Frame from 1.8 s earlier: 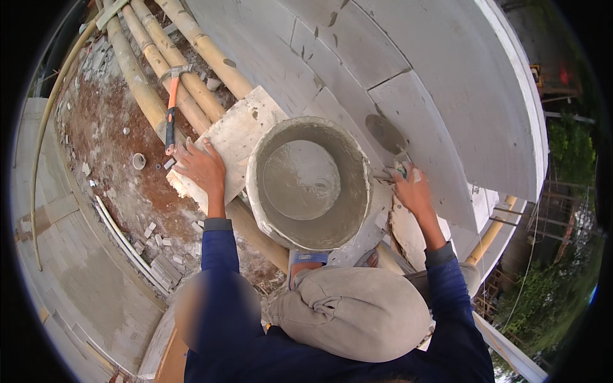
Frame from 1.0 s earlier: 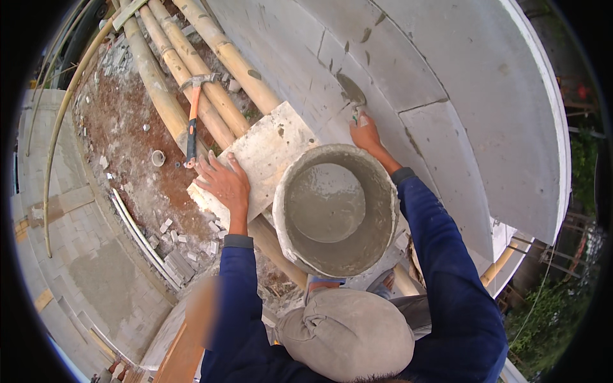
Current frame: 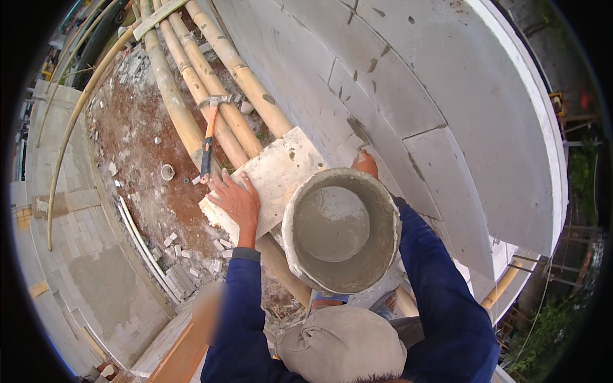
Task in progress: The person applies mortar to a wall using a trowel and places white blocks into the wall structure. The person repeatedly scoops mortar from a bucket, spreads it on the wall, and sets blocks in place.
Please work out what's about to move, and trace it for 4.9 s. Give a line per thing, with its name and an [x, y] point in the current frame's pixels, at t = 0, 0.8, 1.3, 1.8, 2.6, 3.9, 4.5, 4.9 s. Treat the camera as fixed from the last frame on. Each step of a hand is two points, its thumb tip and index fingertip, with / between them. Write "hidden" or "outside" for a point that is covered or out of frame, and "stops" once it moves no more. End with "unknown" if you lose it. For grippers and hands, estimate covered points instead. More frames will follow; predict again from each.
steel trowel with green handle: [360, 134] [382, 79] [376, 41] [355, 57] [366, 81] [344, 89] [326, 40] [280, 13]
right hand: [361, 163]/[363, 161] [371, 118]/[381, 106] [359, 82]/[369, 75] [347, 84]/[357, 83] [361, 123]/[368, 119] [345, 116]/[349, 110] [320, 62]/[324, 68] [267, 29]/[272, 32]

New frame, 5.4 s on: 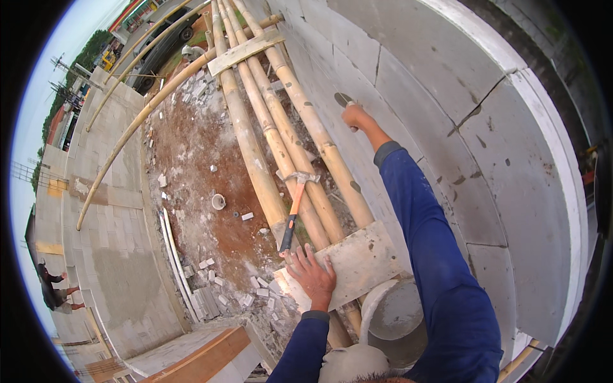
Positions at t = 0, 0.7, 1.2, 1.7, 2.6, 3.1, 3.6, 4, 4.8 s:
steel trowel with green handle: [346, 102] [473, 188] [455, 331] [459, 351] [528, 360] [530, 344] [523, 354] [529, 349] [527, 347]
left hand: [327, 258]/[307, 246] [325, 248]/[304, 238] [390, 214]/[388, 200] unknown
right hand: [343, 118]/[346, 119] [450, 249]/[461, 237] [455, 358]/[464, 348] [460, 360]/[459, 354] [517, 374]/[511, 374] [523, 355]/[520, 351] [514, 367]/[512, 360] [521, 357]/[516, 359] [514, 363]/[509, 365]

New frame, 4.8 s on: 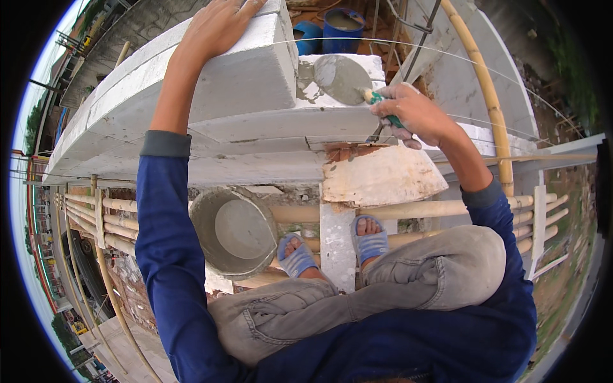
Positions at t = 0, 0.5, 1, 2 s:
steel trowel with green handle: [351, 84] [346, 107] [380, 90] [373, 137]
left hand: [254, 4]/outside outside outside [266, 1]/outside
right hand: [373, 108]/[380, 117] [384, 128]/[383, 134] [403, 122]/[399, 123] [395, 173]/[408, 174]

